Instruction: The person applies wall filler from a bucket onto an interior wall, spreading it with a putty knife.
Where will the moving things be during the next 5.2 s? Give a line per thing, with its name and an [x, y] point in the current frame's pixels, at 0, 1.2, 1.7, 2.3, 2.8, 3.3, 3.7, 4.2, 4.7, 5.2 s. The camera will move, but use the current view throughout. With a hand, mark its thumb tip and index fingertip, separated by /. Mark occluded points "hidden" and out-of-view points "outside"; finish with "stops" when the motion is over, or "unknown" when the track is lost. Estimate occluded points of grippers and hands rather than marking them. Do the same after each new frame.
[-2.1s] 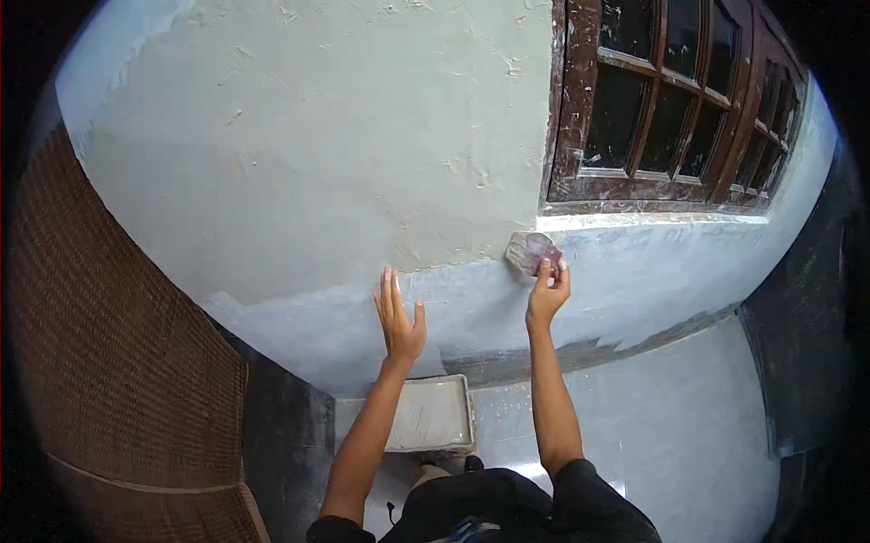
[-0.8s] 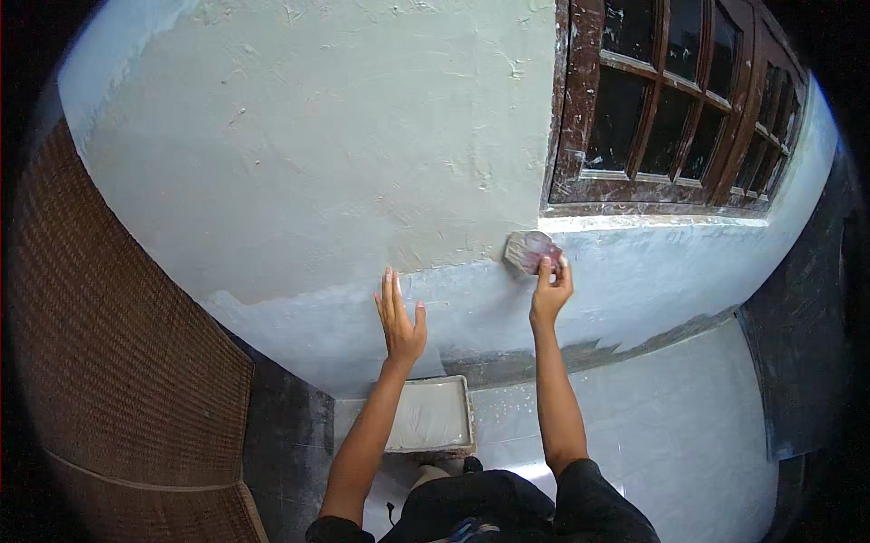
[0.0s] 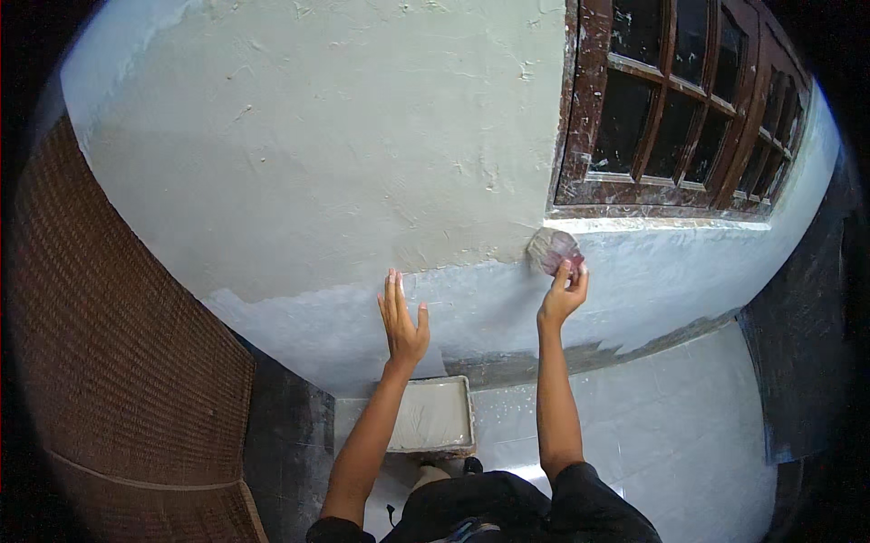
wide red-handled filler brush: [557, 252] [490, 253] [526, 248] [448, 251] [486, 250] [509, 244] [528, 239] [544, 241] [518, 247] [549, 256]
right hand: [563, 261]/[570, 254] [498, 260]/[505, 251] [543, 254]/[549, 248] [462, 255]/[468, 246] [499, 255]/[506, 245] [521, 250]/[528, 243] [529, 244]/[537, 237] [553, 248]/[561, 242] [528, 253]/[535, 248] [556, 260]/[561, 254]

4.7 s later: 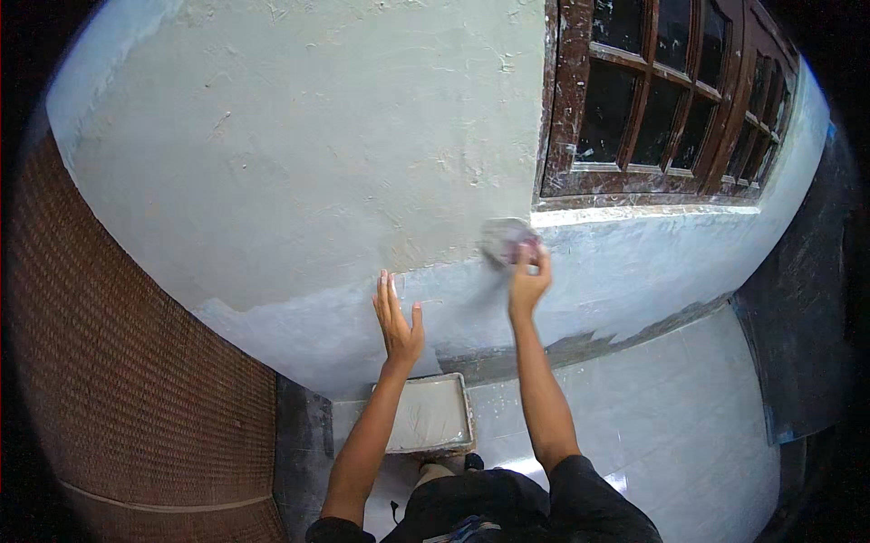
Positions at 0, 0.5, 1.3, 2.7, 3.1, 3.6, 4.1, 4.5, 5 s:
wide red-handled filler brush: [511, 242] [543, 249] [493, 255] [450, 254] [405, 280] [477, 251] [550, 246] [517, 244] [553, 249]
left hand: [415, 304]/[388, 275] [421, 304]/[395, 275] [422, 304]/[395, 274] [393, 314]/[362, 289] [393, 314]/[363, 289] [389, 315]/[360, 292] [394, 315]/[365, 289] [399, 316]/[371, 290] [406, 316]/[377, 290]
right hand: [521, 247]/[528, 242] [549, 253]/[554, 247] [504, 260]/[510, 252] [466, 256]/[468, 248] [420, 281]/[420, 274] [486, 257]/[491, 252] [554, 255]/[563, 250] [527, 252]/[533, 245] [558, 258]/[563, 252]

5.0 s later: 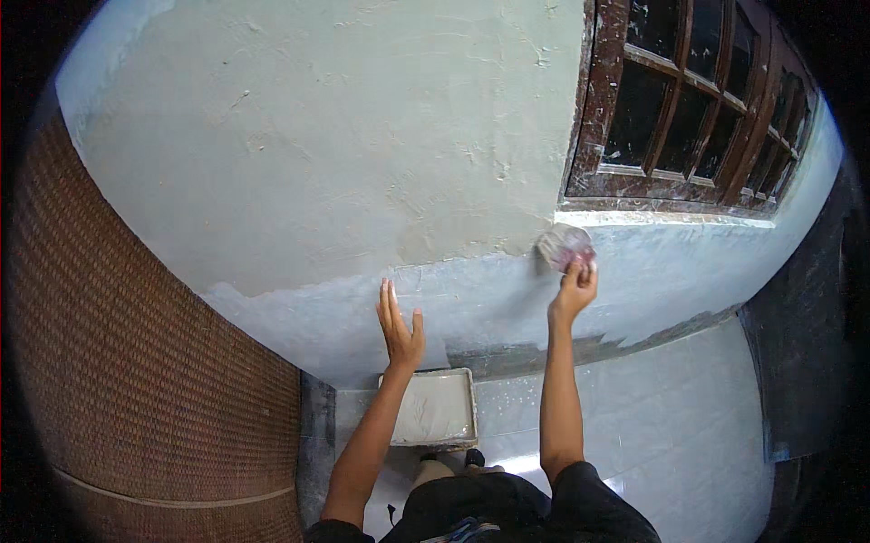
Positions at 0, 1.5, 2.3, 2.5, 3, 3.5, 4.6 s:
wide red-handled filler brush: [568, 248] [547, 279] [438, 419] [436, 427] [431, 432] [422, 434] [419, 419]
left hand: [416, 310]/[388, 283] [377, 348]/[351, 321] [376, 439]/[364, 424] [389, 450]/[377, 437] unknown
right hand: [573, 258]/[578, 252] [554, 291]/[559, 286] [445, 418]/[447, 414] [446, 427]/[441, 422] [438, 431]/[432, 428] [432, 432]/[423, 429] [421, 411]/[420, 412]

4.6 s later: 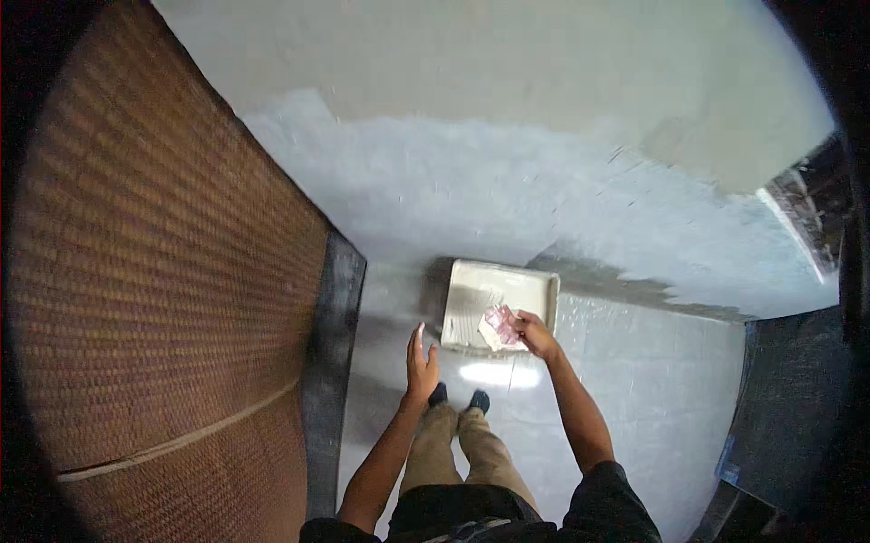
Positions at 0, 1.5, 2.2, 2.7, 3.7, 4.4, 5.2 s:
wide red-handled filler brush: [502, 326] [659, 99] [621, 119] [627, 160] [727, 131] [700, 125] [690, 135]
left hand: [434, 345]/[421, 324] [561, 101]/[560, 37] [568, 112]/[567, 45] [579, 124]/[583, 63] [578, 103]/[572, 43] [584, 106]/[574, 44] [581, 110]/[572, 48]
right hand: [508, 317]/[504, 317] [631, 115]/[662, 97] [597, 143]/[617, 117] [638, 191]/[644, 173] [740, 144]/[741, 138] [707, 133]/[711, 130] [705, 145]/[707, 142]

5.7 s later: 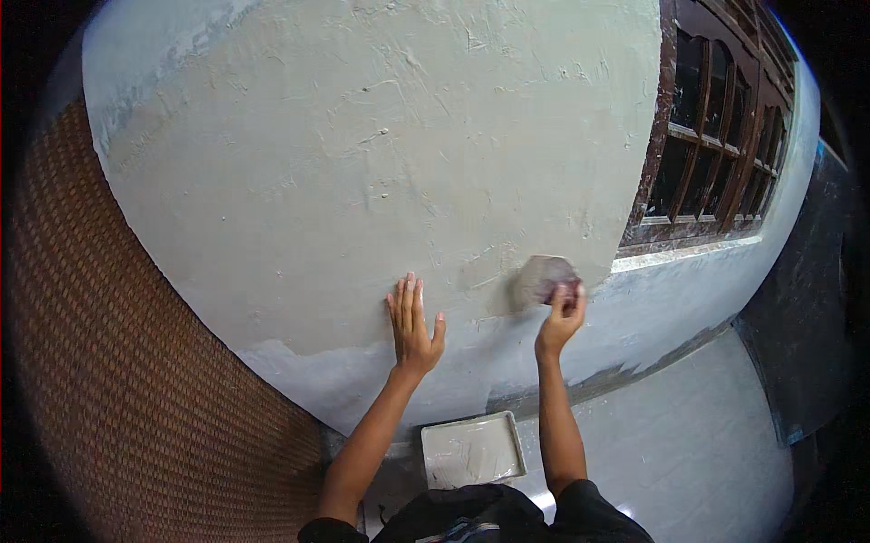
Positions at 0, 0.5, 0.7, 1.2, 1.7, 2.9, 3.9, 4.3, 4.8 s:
wide red-handled filler brush: [552, 280] [498, 289] [554, 277] [514, 284] [560, 278] [549, 271] [553, 256] [571, 261] [526, 270]
right hand: [560, 286]/[567, 278] [517, 290]/[524, 277] [554, 281]/[559, 273] [530, 286]/[538, 275] [558, 282]/[566, 274] [548, 276]/[555, 267] [559, 261]/[566, 253] [569, 268]/[572, 261] [540, 274]/[549, 260]

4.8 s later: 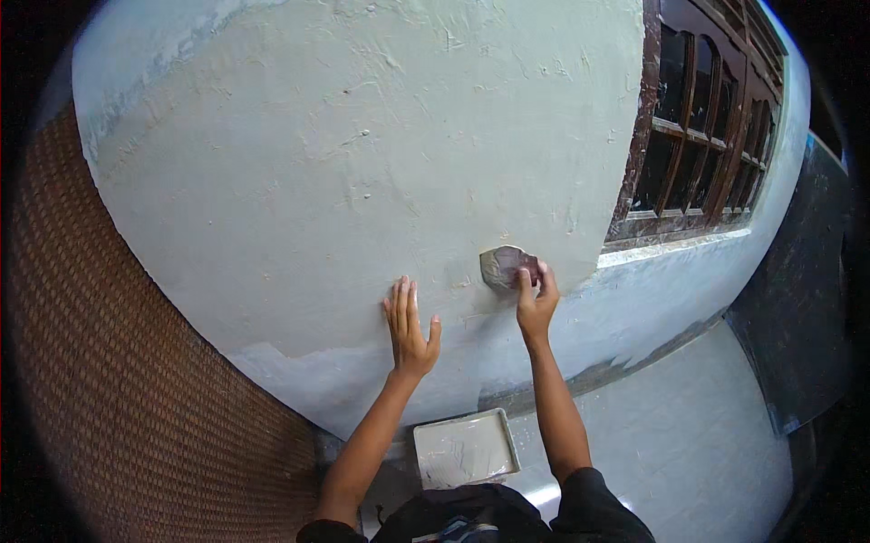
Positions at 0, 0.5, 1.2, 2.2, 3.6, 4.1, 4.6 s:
wide red-handled filler brush: [510, 267] [562, 265] [544, 267] [501, 284] [569, 254] [560, 249] [538, 259]
right hand: [523, 271]/[532, 258] [569, 272]/[574, 266] [555, 270]/[560, 261] [516, 285]/[521, 272] [567, 259]/[570, 251] [573, 253]/[573, 246] [549, 261]/[551, 252]

